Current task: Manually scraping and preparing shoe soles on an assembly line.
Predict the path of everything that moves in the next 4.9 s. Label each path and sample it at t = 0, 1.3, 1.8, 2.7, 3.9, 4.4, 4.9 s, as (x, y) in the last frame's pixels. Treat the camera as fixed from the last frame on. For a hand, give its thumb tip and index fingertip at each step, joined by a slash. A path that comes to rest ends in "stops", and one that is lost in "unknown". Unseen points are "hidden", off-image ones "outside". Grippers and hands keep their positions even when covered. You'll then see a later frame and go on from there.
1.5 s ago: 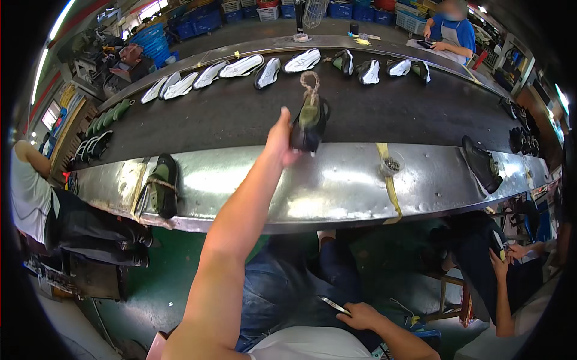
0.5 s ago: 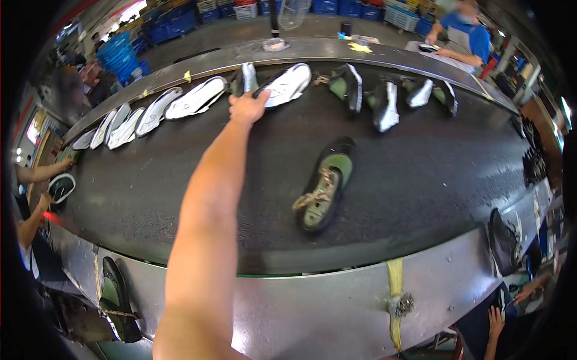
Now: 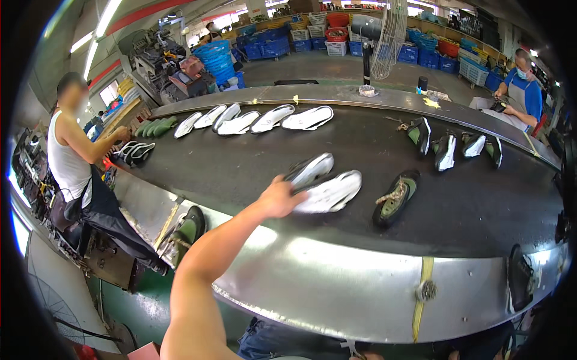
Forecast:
metal lasting pliers: (352, 348) outside outside outside outside outside outside
black shoe with white sole: (328, 193) outside outside outside outside outside outside
black shoe with white sole: (309, 171) (233, 229) stops
left hand: (306, 196)/(290, 196) outside/(293, 352) outside/(302, 358) outside/(290, 351) (290, 359)/(300, 357) outside outside
right hand: (349, 358)/outside outside outside outside outside outside outside

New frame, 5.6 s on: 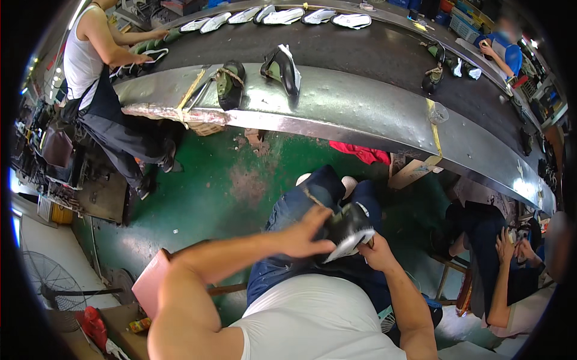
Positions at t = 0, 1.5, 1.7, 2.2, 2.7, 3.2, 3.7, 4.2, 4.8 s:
metal lasting pliers: hidden (349, 250) (355, 247) (367, 248) (367, 229) (382, 247) (381, 250) (364, 248) (364, 240)
left hand: (328, 249)/(327, 211) (325, 225)/(329, 227) (329, 227)/(327, 226) (344, 247)/(352, 228) (341, 242)/(342, 219) (336, 253)/(336, 218) (361, 217)/(354, 212) (336, 241)/(341, 235) (343, 238)/(339, 218)
right hand: (356, 245)/(357, 234) (357, 264)/(360, 258) (365, 259)/(367, 251) (374, 260)/(376, 255) (369, 238)/(377, 241) (373, 262)/(373, 258) (377, 268)/(377, 263) (374, 266)/(377, 258) (363, 258)/(362, 255)

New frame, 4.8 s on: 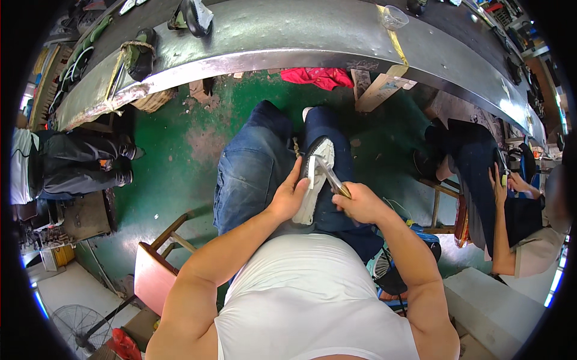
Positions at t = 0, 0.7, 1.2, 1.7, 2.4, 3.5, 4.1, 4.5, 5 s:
metal lasting pliers: (333, 178) (330, 165) (352, 185) (346, 179) (347, 173) (318, 198) (319, 176) (310, 167) (330, 218)
black shoe with white sole: (314, 180) (316, 180) (311, 177) outside outside stops
black shoe with white sole: (192, 16) (192, 16) (192, 16) (192, 16) (191, 32) (293, 189) (293, 184) (291, 179) (288, 175)
left hand: (307, 181)/(298, 158) (312, 188)/(306, 159) (303, 193)/(296, 164) outside (199, 2)/(188, 10) (294, 175)/(292, 146) (289, 155)/(288, 136) (285, 152)/(286, 132) (283, 159)/(276, 123)
right hand: (335, 200)/(335, 197) (334, 173)/(340, 185) (354, 195)/(349, 203) (350, 188)/(342, 198) (352, 179)/(341, 190) (326, 216)/(316, 218) (320, 188)/(322, 194) (310, 179)/(315, 174) (337, 225)/(334, 208)

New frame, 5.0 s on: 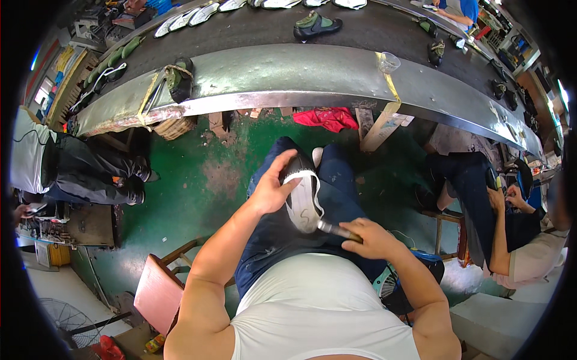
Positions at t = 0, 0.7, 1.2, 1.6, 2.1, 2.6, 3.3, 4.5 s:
metal lasting pliers: (338, 231) (331, 245) (331, 245) (331, 245) (331, 245) (331, 245) (347, 245) (333, 216)
black shoe with white sole: (302, 193) (317, 209) (317, 208) (317, 208) (316, 204) (328, 180) (320, 199) (327, 204)
left hand: (298, 182)/(293, 151) (311, 217)/(303, 189) (302, 191)/(310, 186) (302, 189)/(308, 183) (304, 185)/(311, 180) (313, 208)/(301, 167) (312, 184)/(306, 194) (317, 231)/(312, 197)
right hand: (344, 239)/(341, 226) (329, 201)/(314, 205) (330, 201)/(318, 209) (330, 200)/(319, 211) (318, 228)/(316, 192) (330, 196)/(333, 161) (365, 258)/(361, 239) (349, 231)/(350, 223)

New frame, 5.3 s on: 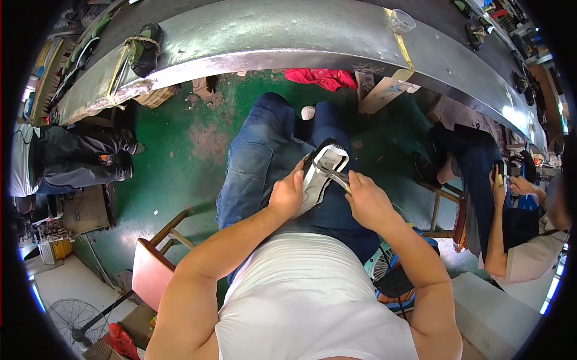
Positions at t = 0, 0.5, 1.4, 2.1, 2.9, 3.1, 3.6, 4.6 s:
metal lasting pliers: (337, 177) (351, 164) (364, 189) (339, 190) (323, 178) (320, 178) (324, 183) (340, 159)
black shoe with white sole: (320, 175) (318, 175) (313, 161) (315, 183) (309, 180) (309, 176) (309, 177) (312, 182)
left hand: (298, 171)/(300, 164) (313, 187)/(323, 162) (318, 157)/(303, 127) (304, 174)/(298, 176) (295, 159)/(311, 165) (300, 158)/(306, 158) (307, 158)/(308, 156) (320, 166)/(305, 165)
right hand: (347, 198)/(351, 184) (352, 189)/(355, 188) (366, 197)/(356, 206) (344, 211)/(348, 208) (329, 194)/(338, 196) (325, 196)/(332, 200) (324, 192)/(322, 201) (345, 179)/(351, 183)

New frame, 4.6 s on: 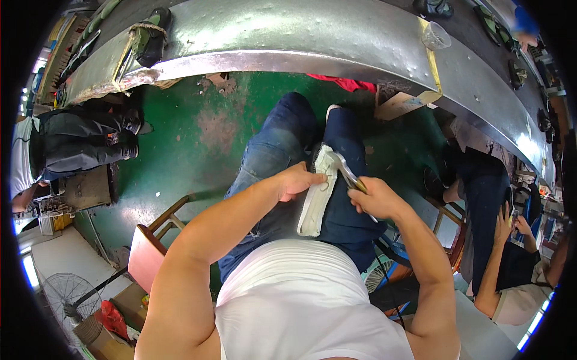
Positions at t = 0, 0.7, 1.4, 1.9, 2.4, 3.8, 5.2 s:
metal lasting pliers: (349, 175) (332, 212) (331, 228) (339, 235) (342, 212) (335, 232) hidden
black shoe with white sole: (317, 190) (317, 189) (320, 190) (320, 190) (326, 191) (325, 58) (403, 7)
left hand: (327, 177)/(312, 170) (328, 177)/(316, 173) (328, 193)/(316, 170) (316, 215)/(302, 176) (324, 229)/(308, 180) (295, 36)/(347, 49) outside
right hand: (351, 194)/(357, 199) (341, 223)/(345, 215) (348, 238)/(352, 230) (348, 251)/(352, 247) (347, 220)/(352, 222) (345, 241)/(356, 227) (461, 117)/(468, 112)

